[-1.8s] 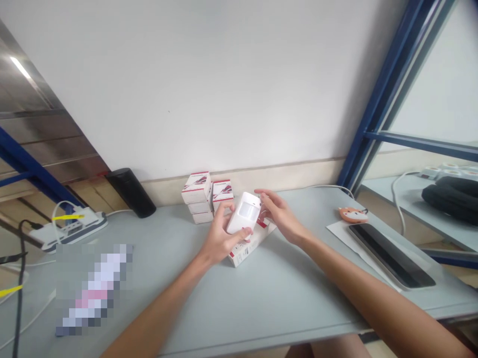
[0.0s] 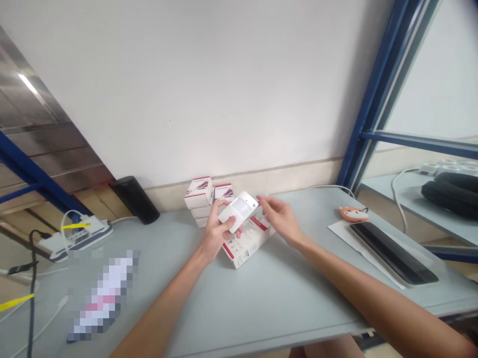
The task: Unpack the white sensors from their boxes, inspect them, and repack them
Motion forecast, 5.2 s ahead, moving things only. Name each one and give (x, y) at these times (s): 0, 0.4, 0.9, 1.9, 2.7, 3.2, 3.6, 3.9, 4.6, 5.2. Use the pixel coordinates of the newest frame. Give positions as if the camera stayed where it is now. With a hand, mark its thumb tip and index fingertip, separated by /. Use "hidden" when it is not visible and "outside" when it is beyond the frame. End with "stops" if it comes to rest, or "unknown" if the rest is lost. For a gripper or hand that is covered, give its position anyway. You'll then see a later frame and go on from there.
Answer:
white motion sensor: (238, 211) (226, 202) (230, 207) (238, 214) (249, 212) (247, 216) (244, 216) (237, 206) (240, 208) (242, 209)
clear plastic bag: hidden (260, 203) (273, 201) (263, 195) (250, 195) (247, 209) (243, 212) (231, 203) (237, 208) (242, 209)
left hand: (238, 216)/(230, 206) (228, 208)/(217, 200) (231, 211)/(222, 203) (235, 217)/(230, 207) (246, 220)/(247, 207) (247, 236)/(245, 215) (248, 222)/(246, 212) (233, 206)/(233, 196) (235, 211)/(222, 204) (230, 224)/(239, 226)
right hand: (262, 199)/(257, 200) (268, 209)/(263, 201) (281, 194)/(281, 192) (278, 193)/(283, 189) (253, 206)/(256, 192) (246, 237)/(243, 220) (246, 238)/(246, 228) (251, 213)/(250, 212) (265, 205)/(258, 205) (261, 205)/(260, 203)

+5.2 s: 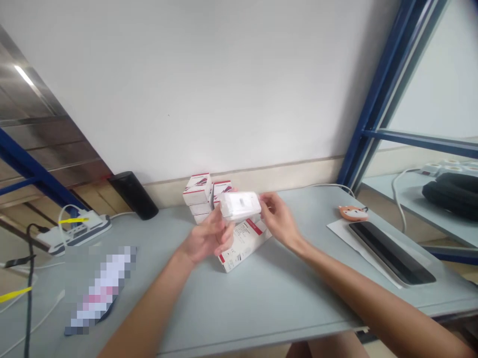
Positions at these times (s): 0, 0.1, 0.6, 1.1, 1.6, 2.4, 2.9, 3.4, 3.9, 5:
white motion sensor: (240, 206) (240, 207) (229, 218) (247, 209) (264, 199) (266, 195) (264, 194) hidden hidden hidden
clear plastic bag: (240, 206) (240, 207) (229, 218) (248, 207) (264, 197) (266, 193) (264, 192) hidden hidden hidden
red and white sensor box: (242, 244) (242, 244) (242, 244) (242, 244) (242, 225) (244, 232) (243, 234) (245, 223) (249, 223) (250, 227)
left hand: (229, 221)/(238, 223) (238, 229)/(243, 210) (223, 198)/(229, 221) (232, 204)/(242, 207) (246, 232)/(246, 207) (241, 230)/(248, 208) (241, 226)/(249, 214) (242, 220)/(237, 198) (250, 223)/(246, 210) (248, 224)/(245, 207)
right hand: (260, 202)/(259, 200) (259, 203)/(263, 198) (239, 235)/(237, 215) (246, 235)/(246, 208) (261, 219)/(265, 192) (261, 212)/(270, 187) (262, 215)/(268, 191) (257, 224)/(243, 202) (257, 210)/(254, 196) (257, 207)/(252, 209)

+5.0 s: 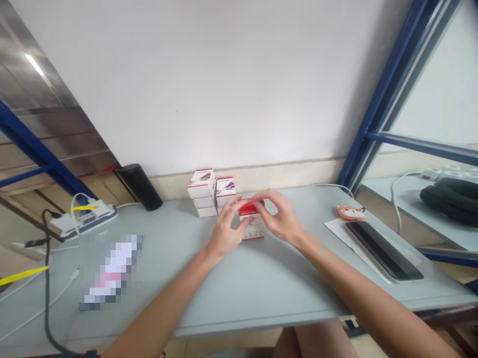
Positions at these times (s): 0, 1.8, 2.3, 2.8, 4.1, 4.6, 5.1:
red and white sensor box: (251, 220) (249, 220) (250, 219) (246, 208) (249, 175) (308, 169) (295, 175)
red and white sensor box: (201, 182) (201, 182) (201, 182) (201, 182) (229, 178) (284, 172) (279, 174)
stack of red and white boxes: (215, 201) (215, 201) (215, 201) (215, 201) (240, 201) (296, 190) (277, 193)
left hand: (249, 218)/(246, 202) (251, 224)/(246, 202) (251, 224)/(245, 201) (248, 216)/(227, 188) unknown

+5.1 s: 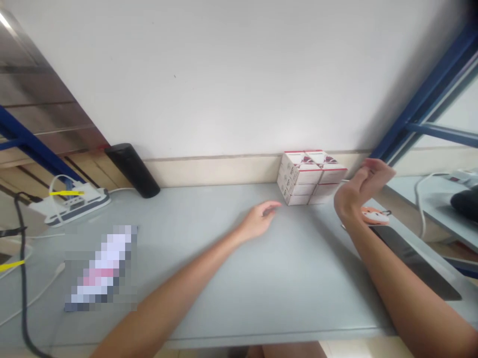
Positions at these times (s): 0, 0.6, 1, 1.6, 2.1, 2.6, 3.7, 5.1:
red and white sensor box: (302, 166) (302, 166) (302, 166) (298, 167) (254, 189) (264, 201) stops
left hand: (274, 214)/(283, 207) (276, 228)/(288, 230) (275, 229)/(286, 233) (278, 232)/(285, 230) (261, 198)/(250, 188) (270, 211)/(255, 189) (264, 208)/(263, 191) (267, 209)/(256, 182)
right hand: (332, 170)/(327, 165) (298, 187)/(292, 174) (295, 184)/(302, 166) (296, 182)/(302, 167) (272, 203)/(272, 187) (270, 210)/(267, 191) (298, 185)/(292, 181) (283, 195)/(273, 184)

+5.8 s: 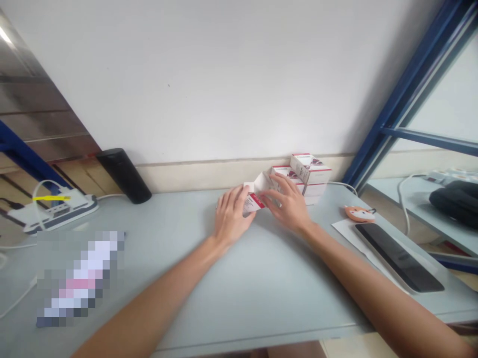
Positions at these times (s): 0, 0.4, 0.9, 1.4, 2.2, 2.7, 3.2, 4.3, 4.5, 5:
red and white sensor box: (249, 200) (252, 199) (247, 200) (243, 198) (220, 209) stops
white motion sensor: hidden hidden hidden (263, 189) (262, 202) (265, 197) (266, 216) (262, 222) (265, 227) (264, 234)
clear plastic bag: hidden hidden hidden (266, 188) (265, 200) (263, 198) (299, 176) (268, 193) (264, 195) (264, 195)
left hand: (250, 207)/(250, 187) (252, 208)/(251, 182) (249, 209)/(245, 181) (247, 211)/(246, 179) (253, 204)/(263, 205) (254, 209)/(266, 211) (262, 222)/(264, 215) (253, 213)/(272, 220) (257, 218)/(274, 229) (254, 224)/(272, 237)
right hand: (267, 196)/(262, 194) (268, 197)/(265, 198) (266, 199)/(262, 199) (280, 188)/(275, 186) (285, 179)/(277, 183) (280, 184)/(282, 180) (327, 170)/(334, 166) (290, 168)/(284, 182) (324, 150)/(313, 167) (357, 147)/(346, 157)

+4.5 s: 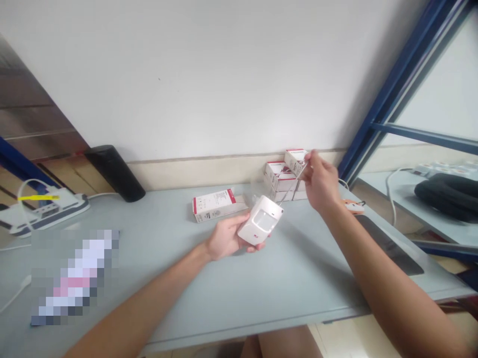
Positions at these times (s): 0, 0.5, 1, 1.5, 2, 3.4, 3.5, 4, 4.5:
white motion sensor: (260, 221) (258, 228) (256, 222) (232, 197) (227, 195) (228, 196) (225, 193) (237, 201) (245, 207)
clear plastic bag: (258, 190) (258, 190) (258, 190) (258, 190) (283, 174) (244, 167) (235, 173) (246, 181) (251, 184)
left hand: (251, 213)/(268, 223) (249, 218)/(267, 231) (247, 215)/(263, 224) (223, 197)/(239, 195) (218, 194)/(235, 195) (219, 194)/(237, 192) (215, 192)/(233, 191) (230, 198)/(238, 184) (237, 203)/(246, 196)
right hand: (315, 145)/(305, 162) (347, 142)/(337, 152) unknown

